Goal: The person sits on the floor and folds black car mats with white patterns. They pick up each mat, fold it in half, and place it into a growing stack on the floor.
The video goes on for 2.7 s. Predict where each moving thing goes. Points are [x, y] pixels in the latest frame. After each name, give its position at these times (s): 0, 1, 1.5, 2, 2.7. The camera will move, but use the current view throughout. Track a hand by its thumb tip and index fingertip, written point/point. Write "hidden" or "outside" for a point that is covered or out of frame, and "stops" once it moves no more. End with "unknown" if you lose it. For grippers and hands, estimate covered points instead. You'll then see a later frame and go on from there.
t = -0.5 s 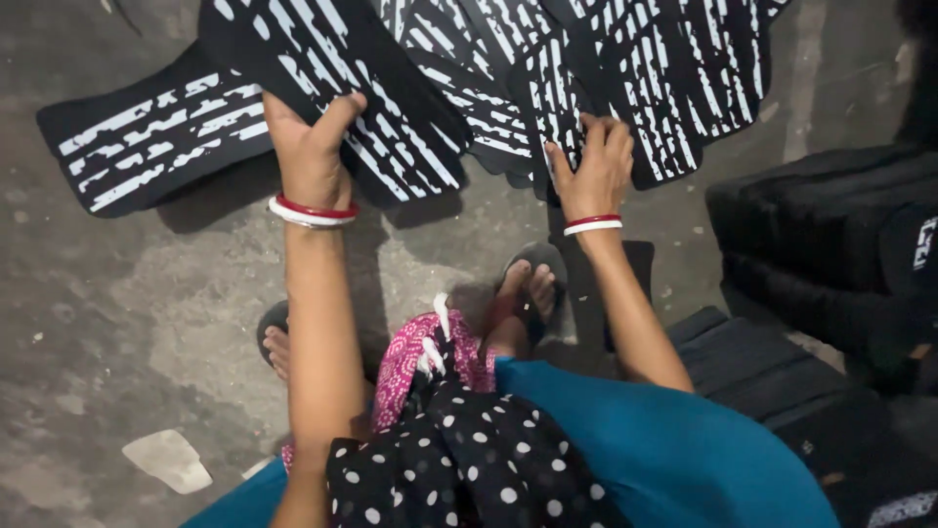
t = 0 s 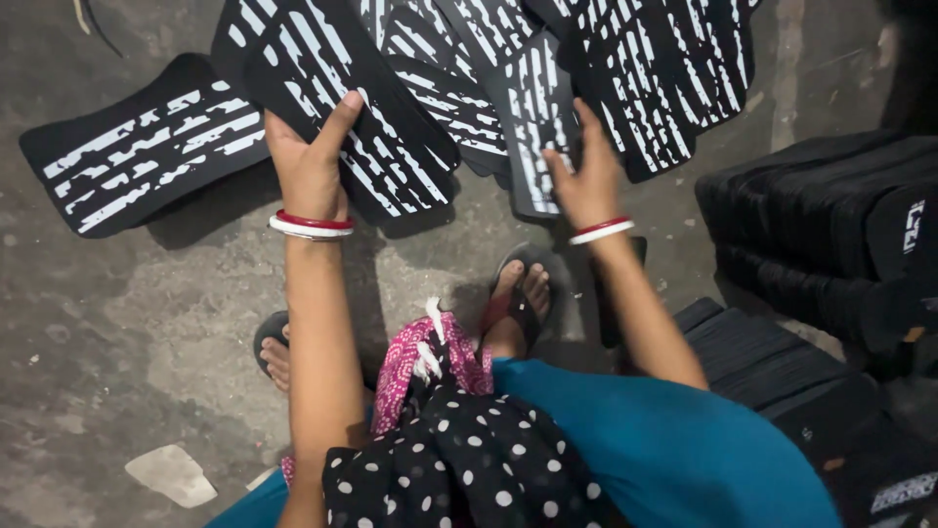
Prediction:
bunch of black mats with white stripes: [340, 106] [464, 99] [461, 104] [445, 96] [439, 105]
black mat with white stripes: hidden [630, 64] [578, 82] [460, 76] hidden
black mat with white stripes: hidden [554, 119] [554, 119] [554, 119] [532, 52]
left hand: [350, 101]/[301, 63] [478, 91]/[445, 50] [446, 71]/[451, 55] [425, 57]/[451, 61] [407, 64]/[432, 75]
right hand: [545, 157]/[588, 100] [646, 123]/[679, 106] [585, 101]/[595, 63] [479, 99]/[493, 46] [559, 64]/[566, 60]

